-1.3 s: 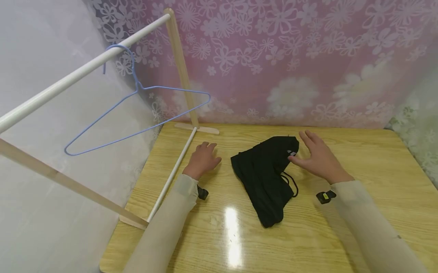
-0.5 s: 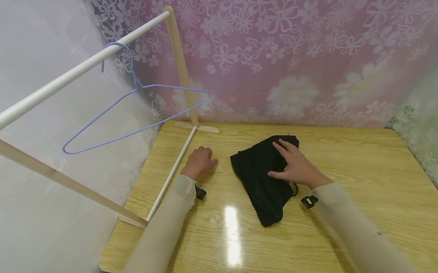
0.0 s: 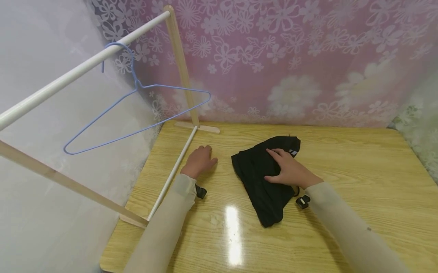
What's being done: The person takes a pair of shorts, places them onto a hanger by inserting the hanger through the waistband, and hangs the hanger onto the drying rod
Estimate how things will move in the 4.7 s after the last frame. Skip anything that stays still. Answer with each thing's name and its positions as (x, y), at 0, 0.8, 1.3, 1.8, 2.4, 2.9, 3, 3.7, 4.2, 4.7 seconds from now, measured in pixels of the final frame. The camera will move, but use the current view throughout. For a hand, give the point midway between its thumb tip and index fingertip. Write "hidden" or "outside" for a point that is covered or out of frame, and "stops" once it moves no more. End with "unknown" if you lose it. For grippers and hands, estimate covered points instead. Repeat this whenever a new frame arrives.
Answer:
black shorts: (264, 176) (268, 183) (270, 185) (296, 151) (280, 168) (277, 169) (277, 169) (271, 173) (279, 160) (273, 167)
right hand: (269, 163) (277, 168) (281, 176) (315, 151) (298, 148) (291, 155) (289, 156) (284, 163) (297, 151) (300, 146)

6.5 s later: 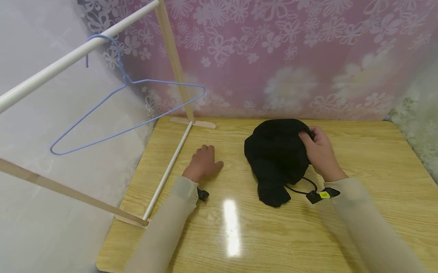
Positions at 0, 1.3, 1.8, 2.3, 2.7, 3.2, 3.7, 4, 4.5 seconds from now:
black shorts: (277, 155) (256, 167) (267, 158) (266, 158) (263, 154) (264, 154) (262, 154) (260, 154) (265, 151)
left hand: (224, 156) (246, 158) (228, 149) (228, 149) (250, 168) (233, 147) (254, 159) (252, 166) (246, 163)
right hand: (304, 131) (275, 159) (311, 137) (289, 164) (264, 177) (272, 168) (267, 154) (265, 158) (276, 163)

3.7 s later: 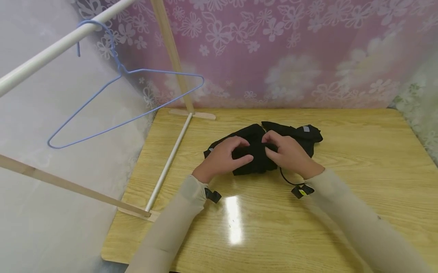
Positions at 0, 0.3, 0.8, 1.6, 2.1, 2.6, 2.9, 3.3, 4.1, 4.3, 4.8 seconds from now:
black shorts: (263, 146) (261, 145) (266, 143) (261, 147) (266, 149) (271, 151) (270, 150) (271, 150) (274, 148) (277, 146) (283, 139)
left hand: (255, 150) (253, 158) (247, 154) (235, 137) (244, 144) (235, 142) (234, 143) (233, 144) (227, 147) stops
right hand: (268, 145) (266, 150) (277, 155) (282, 143) (308, 140) (310, 135) (301, 135) (304, 128) (308, 118) (310, 113) (315, 101)

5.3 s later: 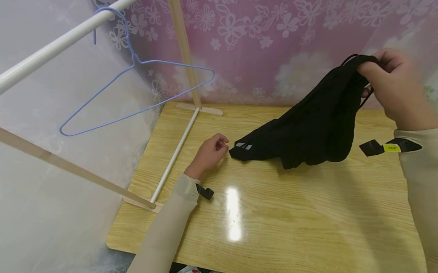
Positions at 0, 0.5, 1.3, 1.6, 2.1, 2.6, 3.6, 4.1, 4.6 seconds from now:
black shorts: (318, 125) (336, 110) (306, 136) (306, 139) (304, 143) (303, 144) (303, 147) (300, 154) (299, 155)
blue wire hanger: (137, 85) (137, 85) (137, 85) (137, 85) (137, 85) (137, 85) (142, 84) (141, 74) (152, 71)
left hand: (232, 144) (232, 145) (232, 143) (231, 144) (220, 129) (171, 109) (156, 109) (155, 103) (155, 101)
right hand: (362, 69) (390, 36) (348, 81) (348, 85) (340, 88) (332, 96) (333, 104) (330, 113) (329, 118)

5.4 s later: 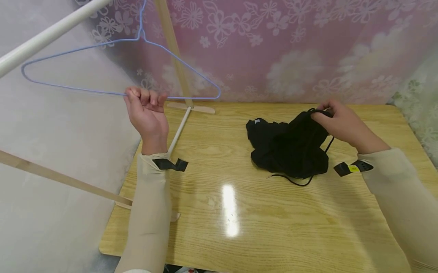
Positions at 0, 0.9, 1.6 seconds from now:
blue wire hanger: (133, 64) (135, 66) (124, 39)
left hand: (138, 95) (144, 97) (129, 77)

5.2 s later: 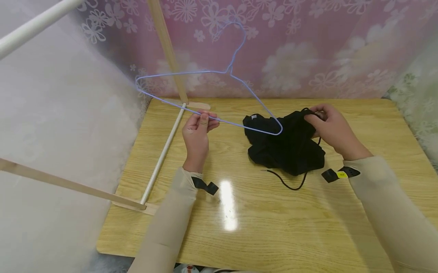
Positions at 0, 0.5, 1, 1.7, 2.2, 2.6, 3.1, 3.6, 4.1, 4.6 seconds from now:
black shorts: (287, 143) (289, 143) (290, 141) (290, 141) (295, 139) (293, 139) (289, 143) (290, 143) (298, 138) (297, 138)
blue wire hanger: (218, 91) (241, 94) (250, 90) (281, 109) (297, 101) (289, 105) (279, 121) (280, 125) (280, 115) (300, 124)
left hand: (212, 114) (233, 118) (245, 118) (271, 133) (271, 133) (270, 129) (220, 112) (233, 128) (224, 128) (252, 138)
right hand: (311, 113) (311, 109) (311, 107) (310, 109) (324, 102) (316, 106) (305, 114) (307, 117) (336, 105) (335, 100)

